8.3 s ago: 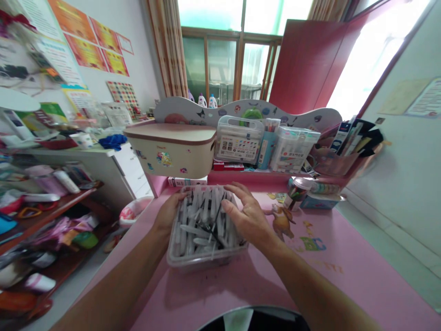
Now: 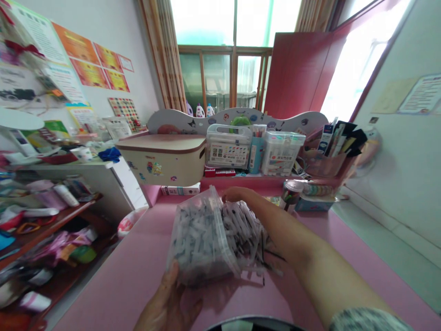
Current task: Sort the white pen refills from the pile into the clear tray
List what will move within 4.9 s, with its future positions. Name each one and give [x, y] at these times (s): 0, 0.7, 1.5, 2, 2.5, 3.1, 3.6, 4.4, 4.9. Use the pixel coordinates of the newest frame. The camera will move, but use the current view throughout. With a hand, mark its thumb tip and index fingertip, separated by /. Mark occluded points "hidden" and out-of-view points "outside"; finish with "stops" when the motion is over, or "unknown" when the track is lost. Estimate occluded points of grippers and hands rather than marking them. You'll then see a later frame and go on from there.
clear plastic tray: [201, 237] [198, 229] [202, 226] [197, 226] [199, 228] [215, 229] [221, 230] [214, 231] [204, 236]
pile of white pen refills: [220, 236] [217, 234] [218, 234] [216, 232] [219, 234] [229, 236] [234, 239] [230, 240] [223, 243]
left hand: [178, 255]/[189, 250] [172, 240]/[182, 226] [186, 237]/[177, 221] [185, 238]/[173, 225] [189, 242]/[176, 226] [204, 252]/[185, 232] [219, 259]/[203, 231] [176, 233]/[184, 222] [179, 237]/[180, 219]
right hand: [216, 199]/[214, 196] [233, 204]/[224, 201] [227, 199]/[219, 187] [216, 220]/[210, 207] [213, 230]/[206, 219] [223, 232]/[216, 217] [242, 229]/[234, 213] [247, 237]/[241, 215] [238, 248]/[232, 222]

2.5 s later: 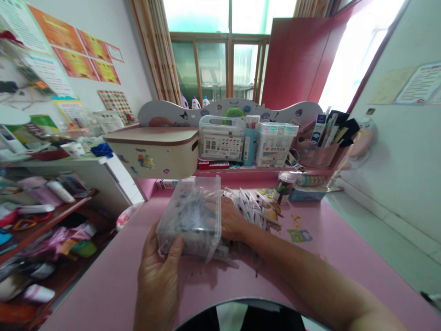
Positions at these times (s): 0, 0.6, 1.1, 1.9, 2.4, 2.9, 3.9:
clear plastic tray: [192, 219] [207, 219] [213, 220] [208, 221] [198, 226] [200, 227] [207, 225]
pile of white pen refills: [212, 224] [221, 226] [226, 229] [223, 230] [216, 233] [217, 234] [223, 230]
left hand: [181, 232]/[168, 217] [195, 241]/[177, 222] [211, 247]/[194, 221] [169, 224]/[177, 214] [173, 228]/[174, 211] [173, 224]/[184, 211] [200, 274]/[171, 245]
right hand: [206, 220]/[200, 210] [217, 222]/[210, 209] [235, 219]/[228, 204] [240, 227]/[235, 206] [231, 237]/[226, 213] [218, 274]/[233, 212] [227, 247]/[235, 210]

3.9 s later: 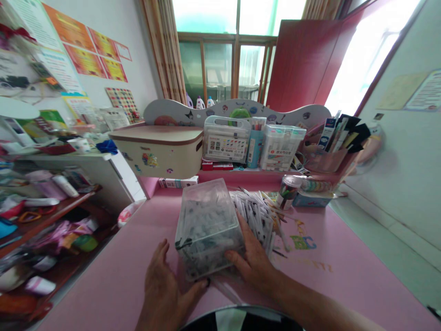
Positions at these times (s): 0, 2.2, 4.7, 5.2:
clear plastic tray: [209, 227] [215, 219] [223, 211] [225, 208]
left hand: [200, 278]/[172, 246] [207, 299]/[173, 241] unknown
right hand: [229, 251]/[238, 213] [233, 241]/[240, 207] [236, 232]/[245, 204] [238, 230]/[247, 202]

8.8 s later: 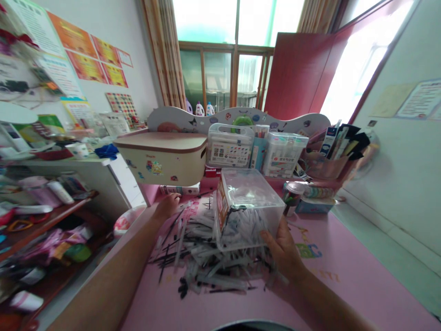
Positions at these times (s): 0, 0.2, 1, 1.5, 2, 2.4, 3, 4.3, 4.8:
clear plastic tray: [248, 209] [248, 208] [310, 219] [348, 247] [351, 237] [343, 231] [356, 238] [354, 235] [354, 235]
left hand: [186, 199]/[185, 193] [190, 198]/[189, 191] [206, 201]/[205, 197] [204, 197]/[206, 199] [204, 198]/[206, 200] [205, 199]/[206, 199] [208, 199]/[208, 199] [180, 216]/[184, 213] [184, 230]/[186, 219]
right hand: [262, 230]/[268, 207] [266, 228]/[272, 204] [355, 252]/[339, 228] [375, 273]/[344, 256] [362, 266]/[355, 245] [354, 263]/[334, 243] [344, 274]/[326, 256] unknown

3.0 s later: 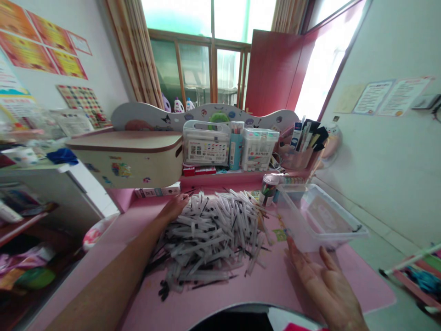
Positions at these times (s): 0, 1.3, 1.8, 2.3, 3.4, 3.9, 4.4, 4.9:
left hand: [189, 198]/[190, 198] [159, 219]/[164, 215] [163, 233]/[166, 221] [164, 223]/[164, 217] unknown

